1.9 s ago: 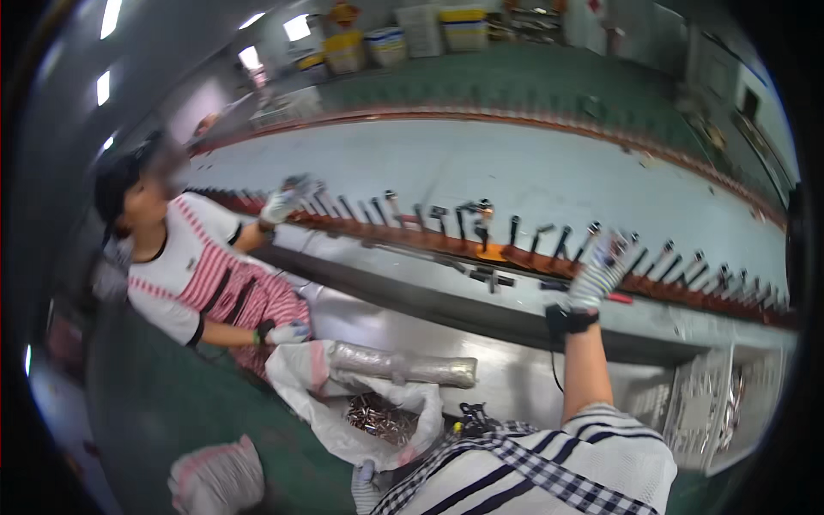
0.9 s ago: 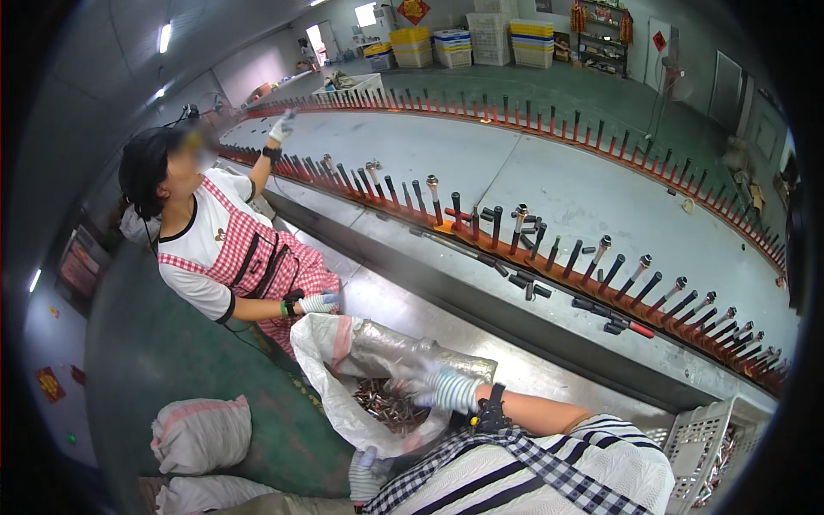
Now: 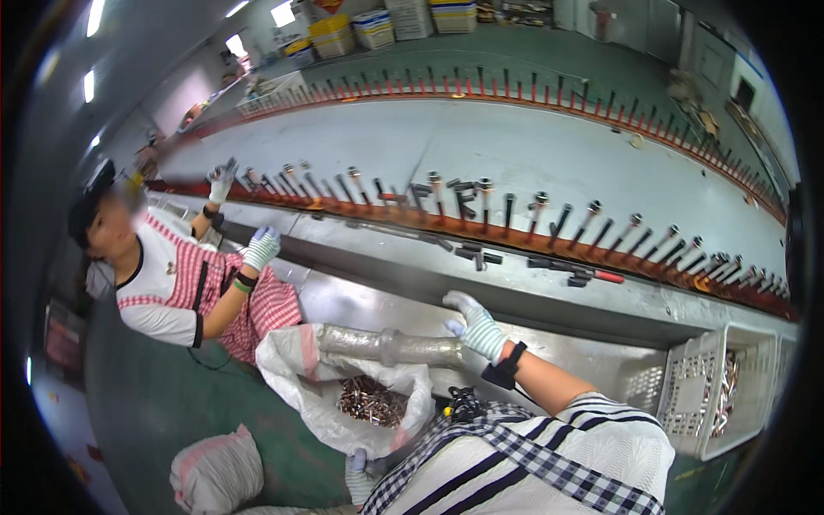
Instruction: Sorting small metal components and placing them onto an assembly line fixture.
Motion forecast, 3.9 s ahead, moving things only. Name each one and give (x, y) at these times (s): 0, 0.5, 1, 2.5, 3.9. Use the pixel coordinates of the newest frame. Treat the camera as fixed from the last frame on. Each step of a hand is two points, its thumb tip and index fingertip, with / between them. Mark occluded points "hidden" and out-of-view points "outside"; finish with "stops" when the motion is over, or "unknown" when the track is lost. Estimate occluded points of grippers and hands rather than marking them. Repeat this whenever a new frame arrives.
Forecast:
bunch of shiny metal tubes: hidden (417, 156) (473, 174) hidden hidden
right hand: (451, 323)/(451, 304) (411, 167)/(416, 153) (457, 176)/(473, 155) (387, 360)/(377, 338) (379, 302)/(369, 285)

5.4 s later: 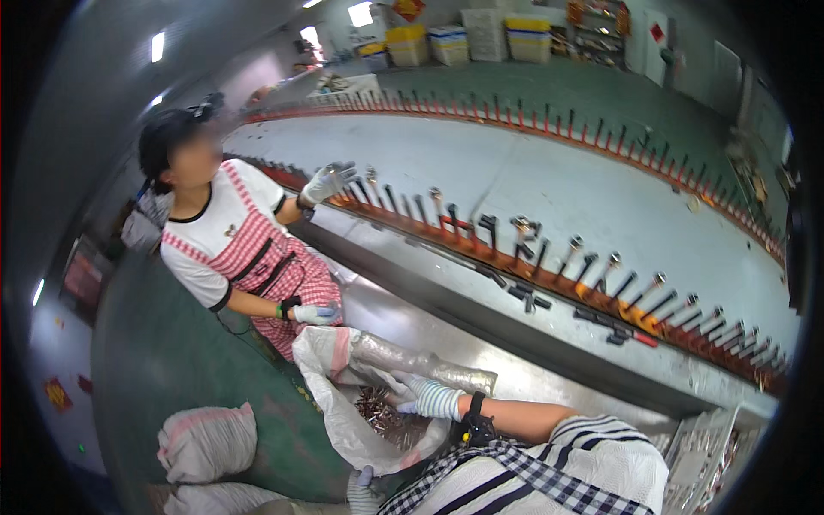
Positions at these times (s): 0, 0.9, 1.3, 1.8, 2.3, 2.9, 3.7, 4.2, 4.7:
bunch of shiny metal tubes: hidden (554, 247) (506, 190) (525, 227) (491, 141) hidden hidden hidden hidden
bunch of shiny metal tubes: hidden hidden hidden hidden hidden hidden (561, 245) (587, 268) (409, 362)
right hand: (402, 396)/(395, 366) (535, 227)/(555, 213) (493, 200)/(514, 168) (524, 230)/(534, 211) (477, 145)/(493, 122) (416, 372)/(420, 345) (547, 245)/(554, 239) (579, 259)/(595, 250) (423, 375)/(414, 357)

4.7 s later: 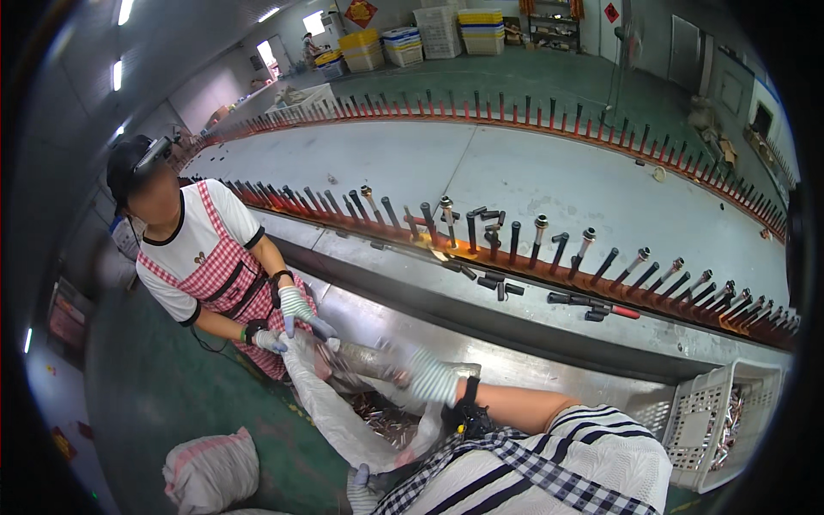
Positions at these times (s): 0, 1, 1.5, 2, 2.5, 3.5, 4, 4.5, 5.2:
bunch of shiny metal tubes: hidden (534, 230) (507, 230) hidden hidden hidden hidden hidden hidden
bunch of shiny metal tubes: hidden hidden hidden hidden (510, 199) (469, 213) (495, 230) (529, 251) (378, 389)
left hand: (363, 468)/(361, 468) (356, 473)/(377, 470) (357, 467)/(358, 459) (353, 469)/(361, 467) (358, 465)/(376, 464) (363, 459)/(381, 467) (354, 464)/(369, 474) (364, 464)/(371, 464) (364, 471)/(369, 467)
right hand: (398, 372)/(388, 355) (513, 224)/(525, 212) (488, 237)/(495, 219) (435, 364)/(435, 337) (495, 206)/(506, 188) (463, 215)/(474, 193) (484, 228)/(498, 207) (507, 240)/(542, 227) (394, 395)/(383, 354)

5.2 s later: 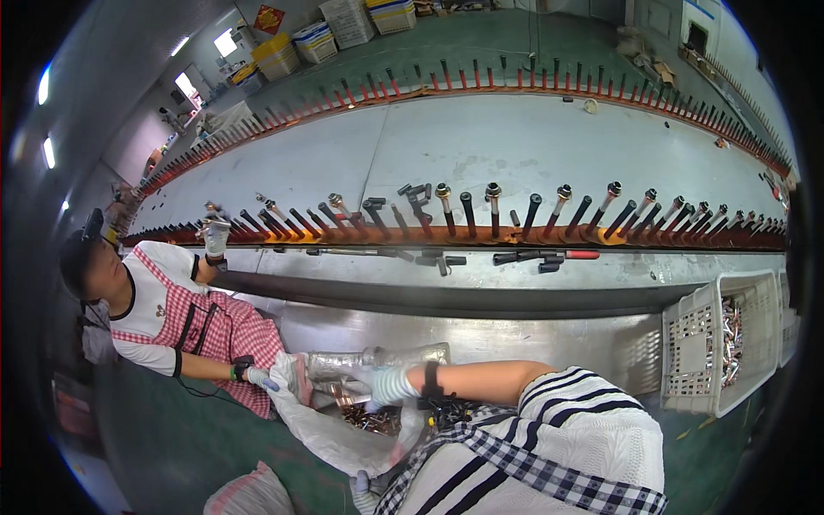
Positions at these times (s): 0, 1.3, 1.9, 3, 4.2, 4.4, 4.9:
bunch of shiny metal tubes: hidden (547, 220) (577, 211) hidden hidden hidden hidden
bunch of shiny metal tubes: hidden hidden hidden hidden (459, 218) (384, 323) hidden
left hand: (362, 472)/(367, 467) (353, 458)/(364, 455) (356, 464)/(355, 451) (356, 472)/(364, 469) (357, 466)/(355, 455) (359, 467)/(358, 456) (352, 466)/(355, 460)
right hand: (363, 392)/(341, 354) (557, 207)/(555, 197) (568, 210)/(581, 198) (422, 328)/(415, 310) (439, 227)/(442, 206) (380, 334)/(370, 311) (435, 316)/(432, 292)

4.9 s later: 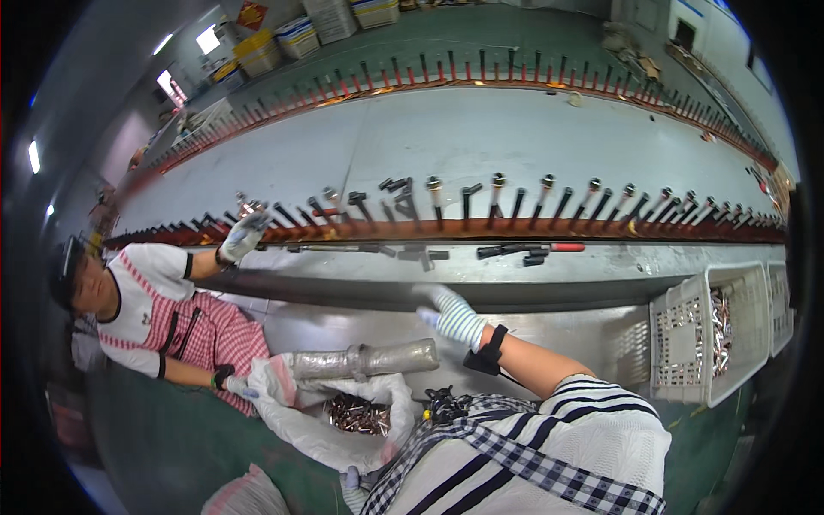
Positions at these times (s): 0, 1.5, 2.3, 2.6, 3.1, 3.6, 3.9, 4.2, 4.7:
white woven sack: (335, 418) (338, 418) (342, 418) (338, 419) (338, 416) (338, 415) (341, 413) (336, 421) (328, 435)
bunch of shiny metal tubes: hidden (520, 172) (397, 290) hidden hidden hidden hidden hidden hidden
bunch of shiny metal tubes: hidden hidden hidden hidden (533, 158) (587, 181) (621, 198) (594, 172) hidden
left hand: (347, 468)/(349, 462) (345, 460)/(369, 458) (350, 464)/(369, 462) (350, 467)/(368, 464) (346, 460)/(361, 457) (353, 458)/(364, 458) (352, 461)/(363, 457) (356, 468)/(354, 453) (353, 474)/(354, 461)
right hand: (423, 313)/(420, 289) (503, 179)/(516, 160) (379, 308)/(379, 283) (384, 385)/(362, 361) (527, 168)/(532, 157) (575, 180)/(584, 172) (611, 193)/(624, 185) (575, 180)/(584, 165) (357, 417)/(341, 403)

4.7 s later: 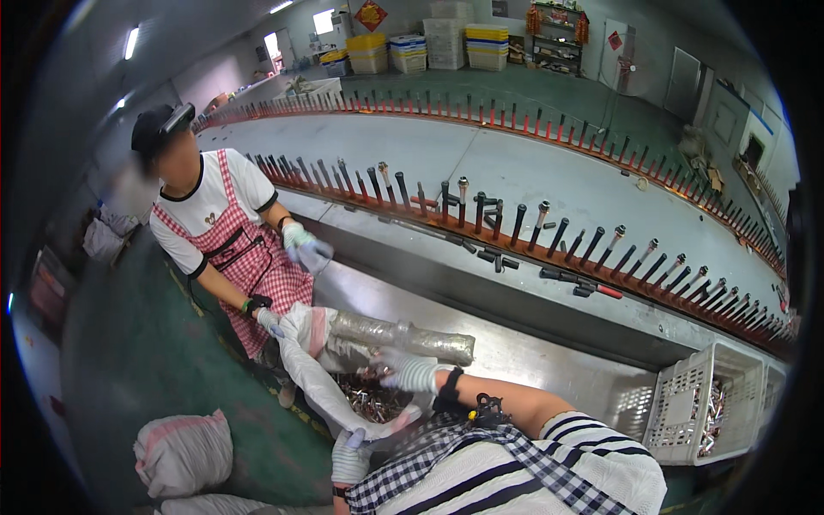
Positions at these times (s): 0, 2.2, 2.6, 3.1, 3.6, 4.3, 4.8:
white woven sack: (350, 386) (375, 381) (379, 378) (377, 384) (372, 381) (368, 384) (377, 382)
bunch of shiny metal tubes: hidden (602, 218) (627, 243) (418, 317) hidden hidden hidden
bunch of shiny metal tubes: hidden hidden hidden hidden hidden (620, 239) (638, 250)
left hand: (358, 432)/(362, 421) (354, 435)/(368, 435) (362, 440)/(368, 435) (367, 442)/(373, 436) (362, 445)/(368, 438) (352, 444)/(369, 441) (359, 442)/(375, 436)
right hand: (385, 378)/(375, 362) (596, 219)/(602, 208) (610, 237)/(615, 233) (415, 328)/(403, 300) (567, 254)/(594, 243) (612, 237)/(619, 231) (624, 249)/(633, 246)

